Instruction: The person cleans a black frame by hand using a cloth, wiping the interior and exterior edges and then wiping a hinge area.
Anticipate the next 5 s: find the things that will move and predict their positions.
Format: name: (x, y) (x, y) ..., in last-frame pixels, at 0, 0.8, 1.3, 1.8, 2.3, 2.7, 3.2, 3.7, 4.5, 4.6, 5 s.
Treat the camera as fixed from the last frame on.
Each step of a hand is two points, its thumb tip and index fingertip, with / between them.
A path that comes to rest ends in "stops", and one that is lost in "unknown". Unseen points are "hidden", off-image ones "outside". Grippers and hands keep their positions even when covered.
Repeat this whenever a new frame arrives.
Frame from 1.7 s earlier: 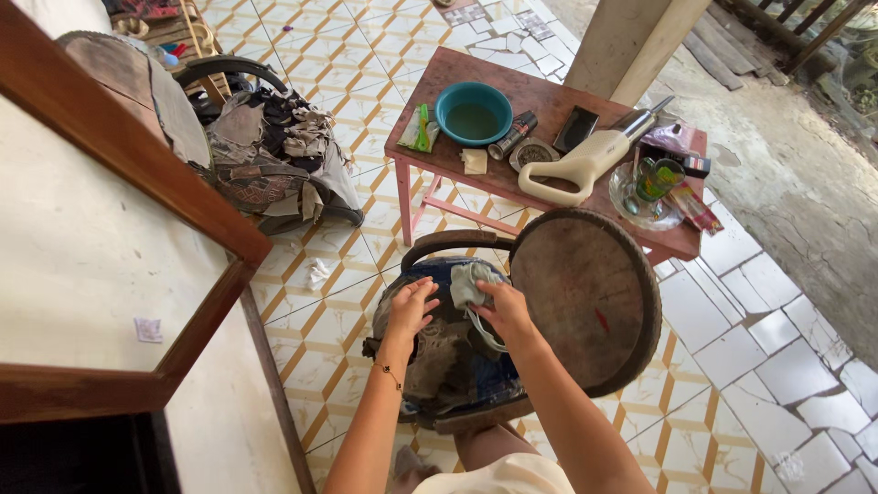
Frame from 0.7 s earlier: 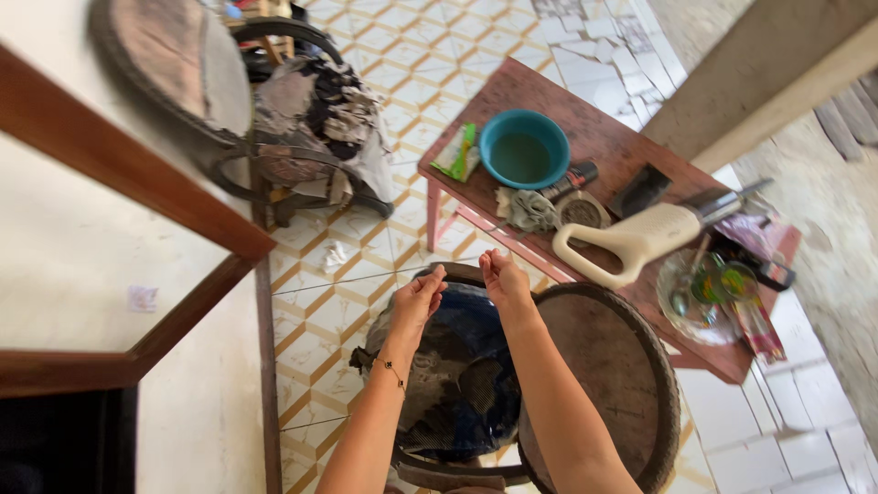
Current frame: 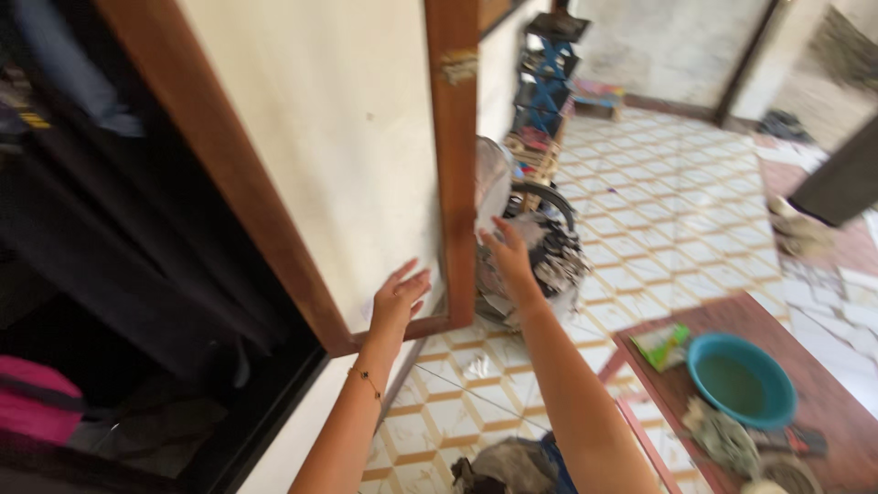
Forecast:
wood-framed glass window sash: (336, 151) (356, 191) (193, 311) (42, 298) (61, 236) (88, 249) outside stops
left hand: (425, 282)/(421, 264) (360, 318)/(368, 344) (68, 463)/(121, 458) outside outside outside outside outside unknown
right hand: (486, 231)/(492, 218) (455, 278)/(471, 267) outside/(288, 473) outside outside outside/(24, 489) outside outside outside outside outside

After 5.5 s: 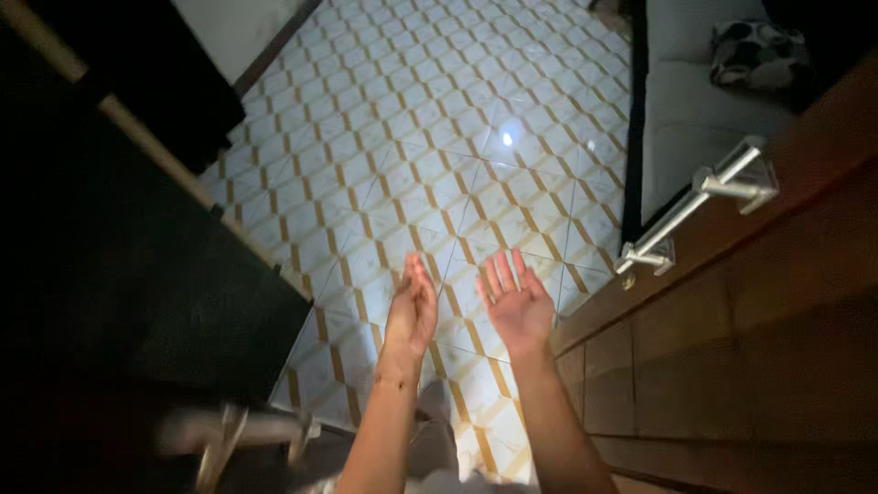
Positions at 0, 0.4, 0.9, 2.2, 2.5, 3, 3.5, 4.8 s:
left hand: (415, 268)/(412, 249) (467, 124)/(474, 113) (637, 30)/(651, 30) outside outside unknown
right hand: (530, 262)/(516, 244) (598, 135)/(594, 121) (712, 72)/(719, 70) outside outside outside unknown

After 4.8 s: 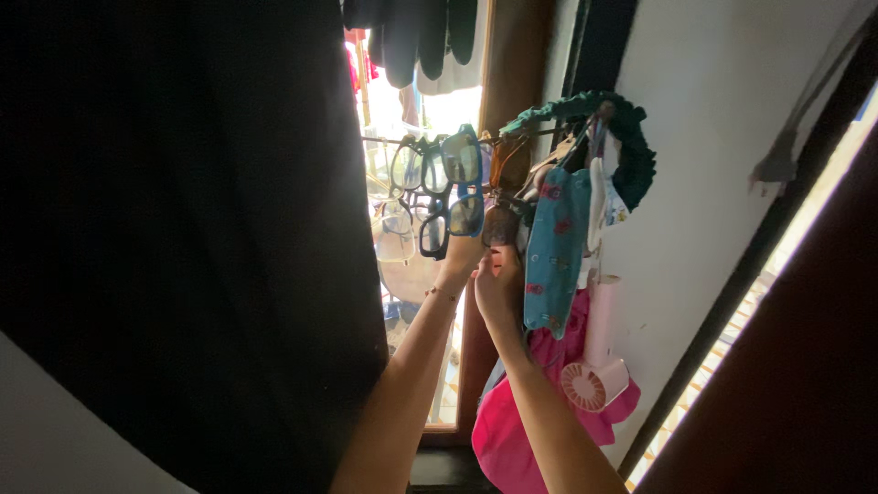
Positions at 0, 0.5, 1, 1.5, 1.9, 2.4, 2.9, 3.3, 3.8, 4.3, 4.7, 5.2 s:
left hand: (484, 222)/(485, 204) (484, 212)/(490, 207) (493, 214)/(497, 207) (491, 221)/(493, 215) (491, 215)/(495, 207) (472, 249)/(478, 245) (431, 478)/(475, 454) outside outside unknown
right hand: (487, 254)/(487, 249) (490, 256)/(489, 240) (488, 268)/(485, 259) (485, 272)/(485, 261) (476, 274)/(477, 257) (488, 285)/(483, 269) (551, 451)/(515, 433) outside outside unknown

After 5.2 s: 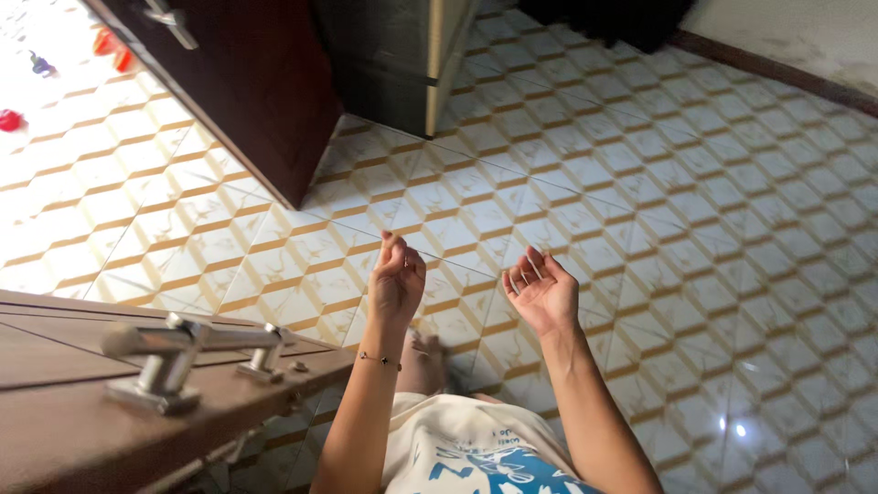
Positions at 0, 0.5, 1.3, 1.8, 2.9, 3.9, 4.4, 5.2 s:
left hand: (398, 253)/(386, 233) (264, 155)/(275, 172) (72, 144)/(54, 134) outside outside outside outside outside
right hand: (546, 256)/(535, 259) (424, 110)/(407, 110) (161, 45)/(150, 60) outside outside outside outside outside

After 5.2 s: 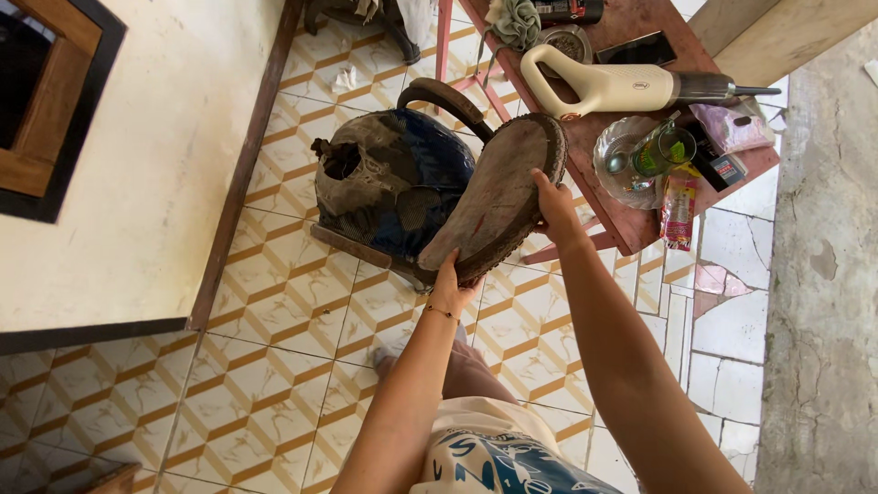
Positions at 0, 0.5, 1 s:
worn oval-backed chair with torn blue seat: (436, 192) (438, 191) (443, 213)
left hand: (453, 250)/(463, 254) (453, 260)/(464, 270) (432, 301)/(443, 312)
right hand: (537, 170)/(538, 186) (537, 183)/(542, 193) (527, 240)/(537, 241)

